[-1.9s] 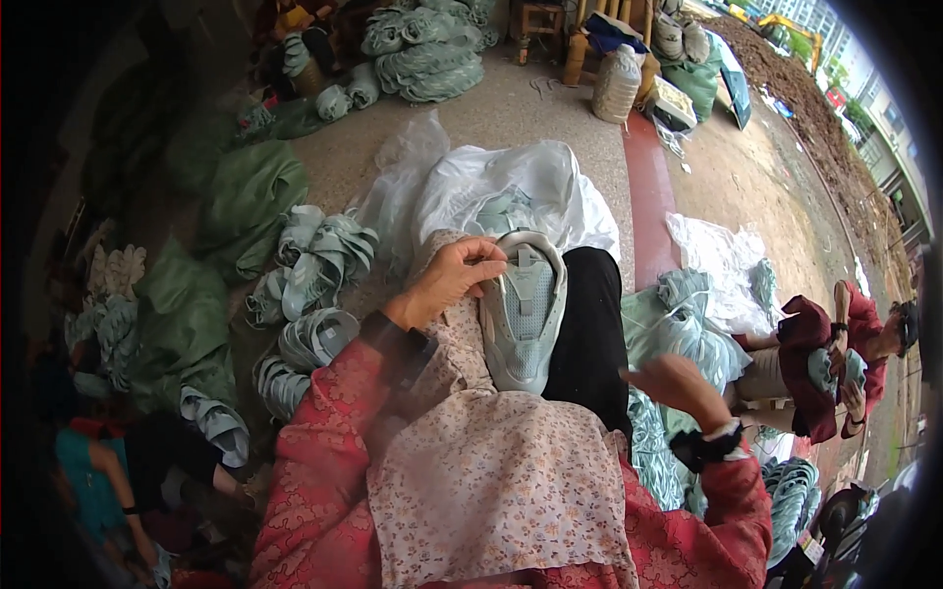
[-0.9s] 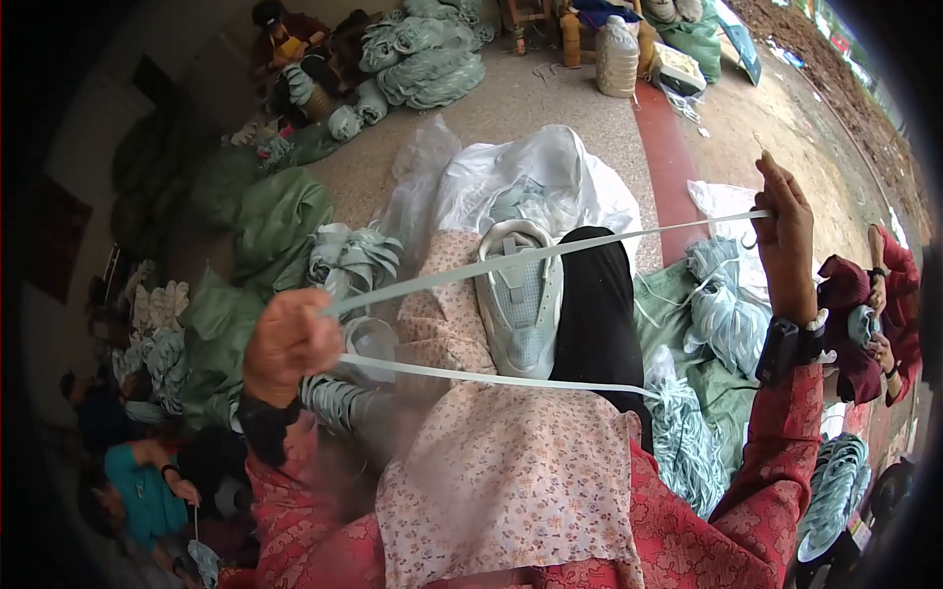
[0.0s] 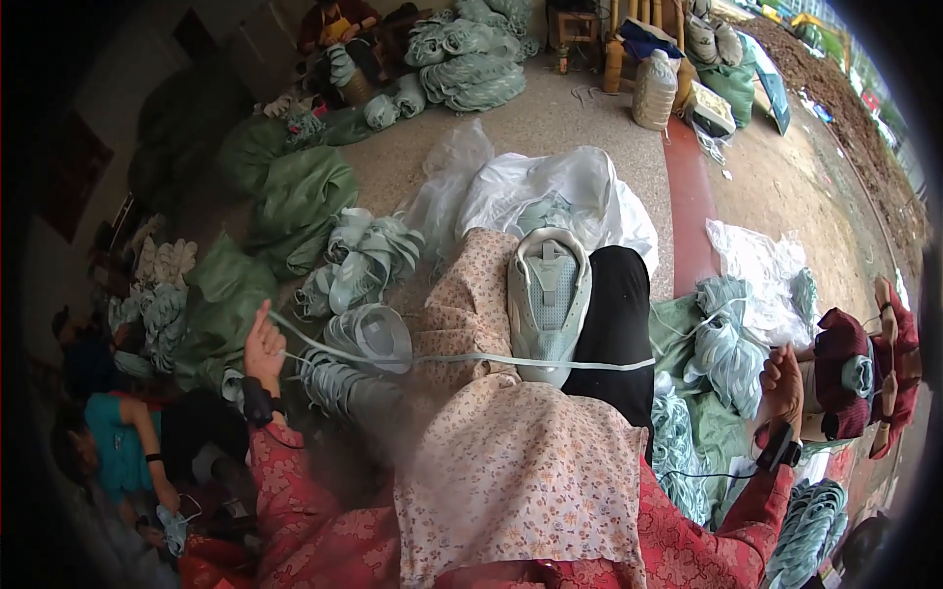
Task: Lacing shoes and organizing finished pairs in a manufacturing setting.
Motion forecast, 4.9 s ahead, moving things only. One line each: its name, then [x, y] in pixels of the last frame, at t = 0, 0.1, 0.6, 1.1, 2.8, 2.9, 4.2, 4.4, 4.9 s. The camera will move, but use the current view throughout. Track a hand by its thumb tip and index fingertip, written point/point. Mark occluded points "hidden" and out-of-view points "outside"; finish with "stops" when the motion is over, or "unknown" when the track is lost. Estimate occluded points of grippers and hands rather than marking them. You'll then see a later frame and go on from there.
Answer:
pale green flat shoelace: [471, 356] [474, 357] [521, 360] [529, 375] stops
left hand: [253, 314]/[264, 302] [282, 298]/[296, 293] [351, 293]/[365, 305] [262, 298]/[268, 291] [531, 351]/[544, 330] [530, 351]/[544, 330] [534, 346]/[539, 322] [532, 347]/[536, 325] [535, 336]/[535, 326]
right hand: [786, 344]/[780, 351] [764, 347]/[756, 353] [646, 360]/[643, 374] unknown

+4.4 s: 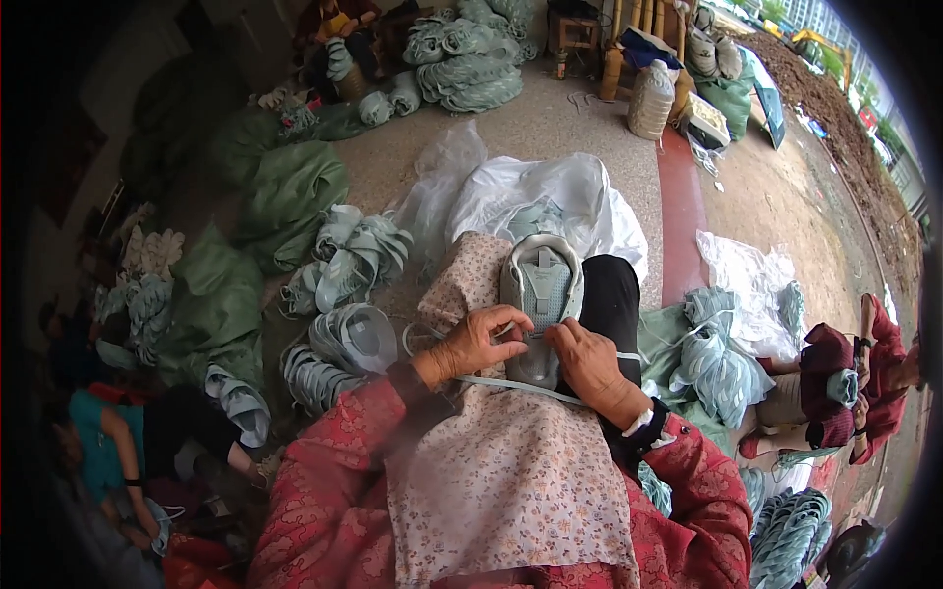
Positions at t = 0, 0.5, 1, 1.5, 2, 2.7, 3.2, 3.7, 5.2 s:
pale green flat shoelace: [523, 386] [522, 387] [489, 381] [530, 387] [543, 336] [552, 333] [539, 336] stops
left hand: [523, 353]/[528, 331] [527, 343]/[527, 333] [407, 295]/[406, 294] [518, 340]/[497, 330] [293, 290]/[302, 294] [170, 336]/[180, 321] [419, 281]/[420, 252] [510, 333]/[510, 340] [522, 337]/[528, 308]
right hand: [559, 353]/[553, 337] [554, 347]/[553, 336] [560, 349]/[562, 334] [655, 378]/[652, 395] [814, 406]/[813, 399] [779, 417]/[783, 401] [632, 312]/[624, 307] [571, 348]/[571, 349] [571, 333]/[575, 325]

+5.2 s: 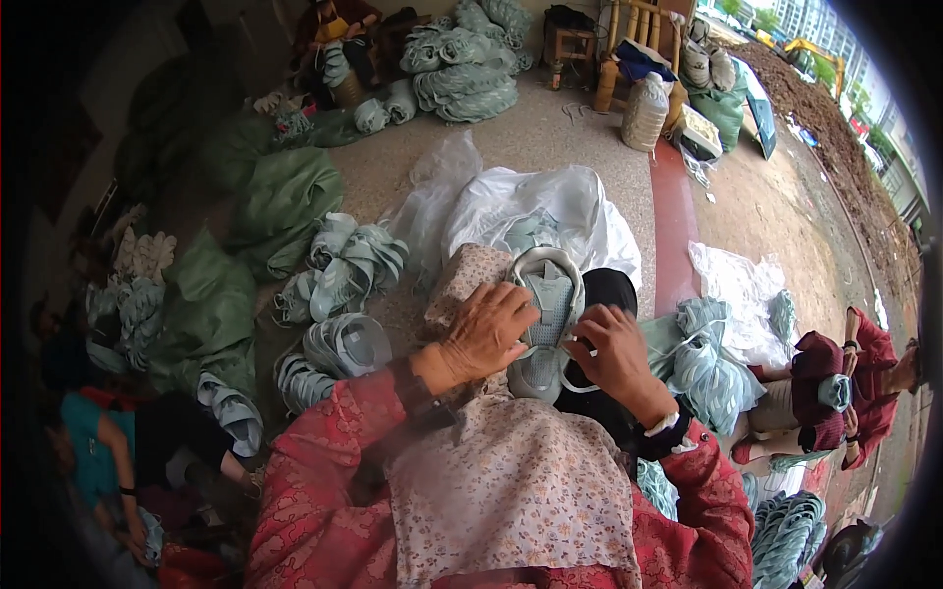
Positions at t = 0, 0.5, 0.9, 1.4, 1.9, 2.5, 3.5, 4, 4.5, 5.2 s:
pale green flat shoelace: [542, 348] [536, 346] [536, 348] [565, 349] [545, 355] [541, 345] [538, 355] [539, 358] stops
left hand: [524, 348]/[531, 319] [513, 349]/[517, 333] [517, 349]/[514, 335] [539, 341]/[538, 332] [547, 335]/[556, 340] [539, 294]/[538, 293] [534, 295]/[535, 292] [525, 295]/[535, 302] [535, 315]/[539, 315] [531, 316]/[519, 307]
right hand: [573, 344]/[577, 336] [532, 339]/[530, 334] [535, 341]/[535, 339] [611, 313]/[607, 311] [574, 361]/[568, 337] [569, 355]/[573, 337] [560, 303]/[552, 293] [559, 298]/[551, 292] [550, 305]/[544, 305] [538, 312]/[532, 310]

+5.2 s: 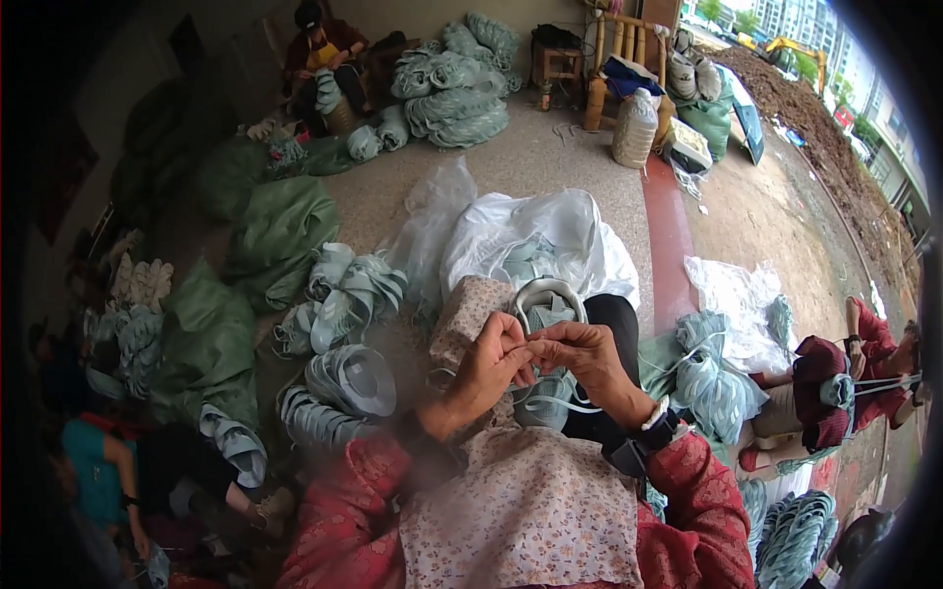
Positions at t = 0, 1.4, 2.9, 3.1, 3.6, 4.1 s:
pale green flat shoelace: [542, 395] [665, 301] [567, 323] [566, 327] [584, 345] [441, 329]
left hand: [533, 347]/[521, 338] [532, 445]/[545, 423] [565, 246]/[544, 276] [573, 241]/[552, 272] [674, 445]/[640, 441] [326, 278]/[358, 301]
right hand: [541, 343]/[534, 341] [789, 149]/[769, 134] [561, 416]/[535, 390] [556, 415]/[530, 392] [595, 344]/[595, 339] [692, 297]/[679, 304]

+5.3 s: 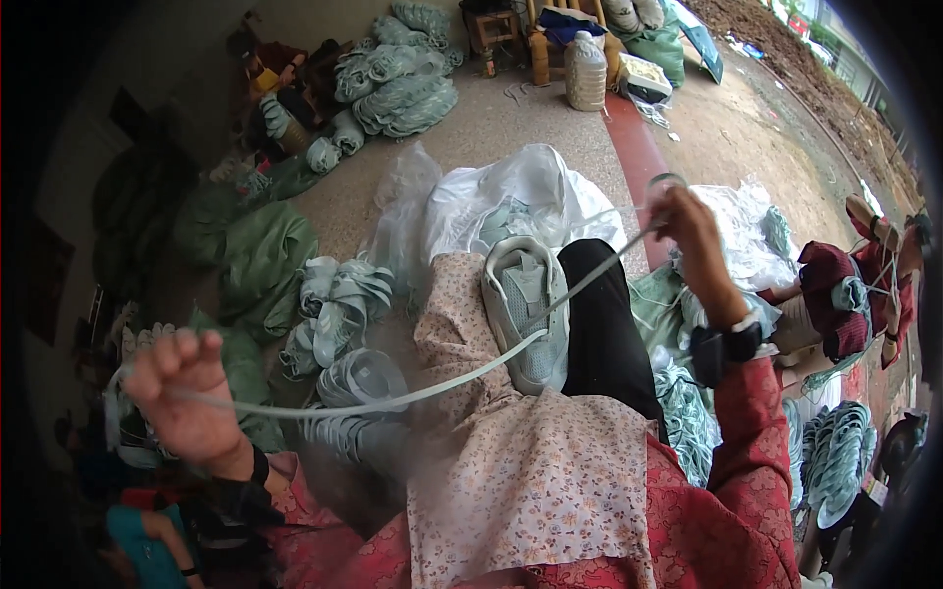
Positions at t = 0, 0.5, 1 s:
left hand: [137, 391]/[164, 392] [302, 346]/[303, 357] [532, 317]/[536, 308]
right hand: [677, 202]/[659, 208] [775, 305]/[769, 303] [600, 300]/[592, 307]

